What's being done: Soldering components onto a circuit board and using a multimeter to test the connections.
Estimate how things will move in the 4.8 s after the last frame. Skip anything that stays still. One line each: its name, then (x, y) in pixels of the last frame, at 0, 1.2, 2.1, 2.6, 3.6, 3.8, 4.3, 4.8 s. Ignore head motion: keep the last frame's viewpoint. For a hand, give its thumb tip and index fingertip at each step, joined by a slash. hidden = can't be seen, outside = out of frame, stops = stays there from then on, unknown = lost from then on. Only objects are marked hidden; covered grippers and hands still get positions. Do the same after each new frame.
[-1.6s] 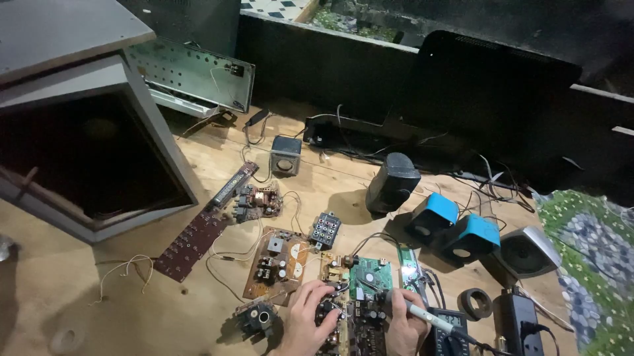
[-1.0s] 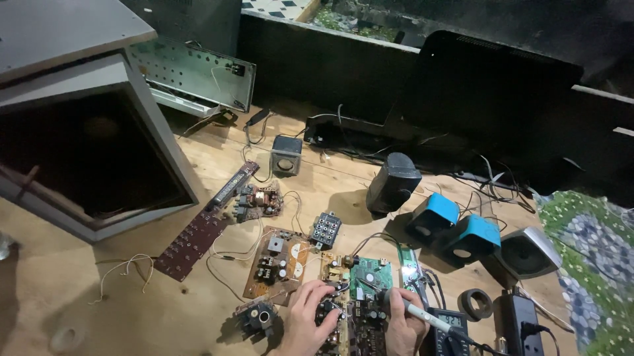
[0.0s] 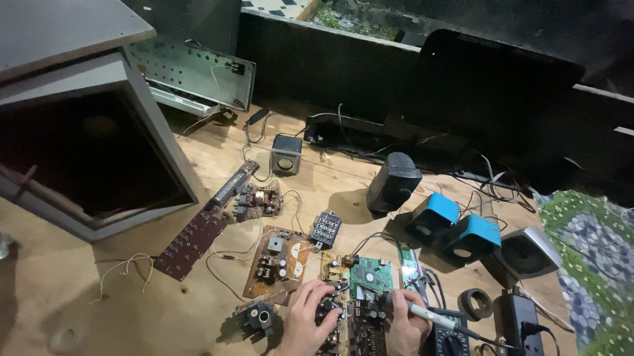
soldering iron with light grey handle: (415, 310) (411, 309) (409, 311) (407, 313) (408, 313) (410, 313) (394, 283) (380, 261)
left hand: (336, 309)/(333, 290) (335, 308)/(333, 289) (335, 308)/(333, 288) (335, 308)/(333, 288) (335, 308)/(333, 288) (336, 308)/(333, 289) (316, 272)/(320, 263) (307, 250)/(308, 250)
right hand: (396, 290)/(392, 296) (394, 288)/(389, 293) (391, 291)/(387, 290) (389, 293)/(385, 291) (391, 293)/(386, 292) (392, 291)/(386, 291) (372, 272)/(374, 265) (360, 248)/(356, 252)

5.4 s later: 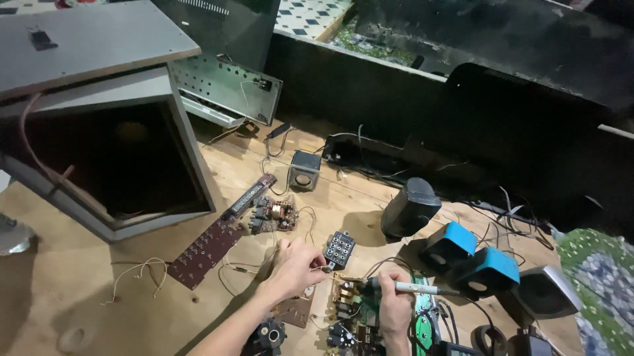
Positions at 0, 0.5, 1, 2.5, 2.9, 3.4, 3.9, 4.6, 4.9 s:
soldering iron with light grey handle: (399, 286) (401, 279) (399, 269) stops

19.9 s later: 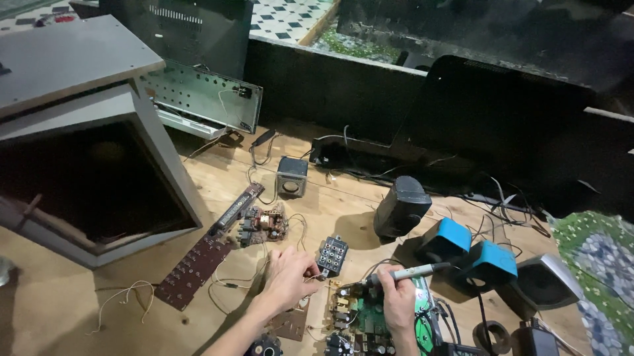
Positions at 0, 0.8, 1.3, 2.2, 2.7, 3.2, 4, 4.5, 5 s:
soldering iron with light grey handle: (396, 275) (395, 274) (395, 274) (394, 275) (394, 275) (395, 274) (395, 275) (397, 275) (419, 291)
left hand: (324, 286)/(316, 278) (323, 287)/(315, 277) (324, 286)/(316, 278) (324, 286)/(317, 278) (323, 285)/(315, 277) (320, 286)/(316, 277) (323, 286)/(317, 278) (323, 286)/(317, 279) (327, 302)/(322, 287)
right hand: (382, 269)/(379, 276) (380, 269)/(378, 276) (380, 269)/(377, 276) (376, 271)/(373, 278) (379, 270)/(376, 278) (379, 270)/(377, 277) (379, 271)/(377, 277) (381, 270)/(376, 275) (407, 284)/(404, 286)

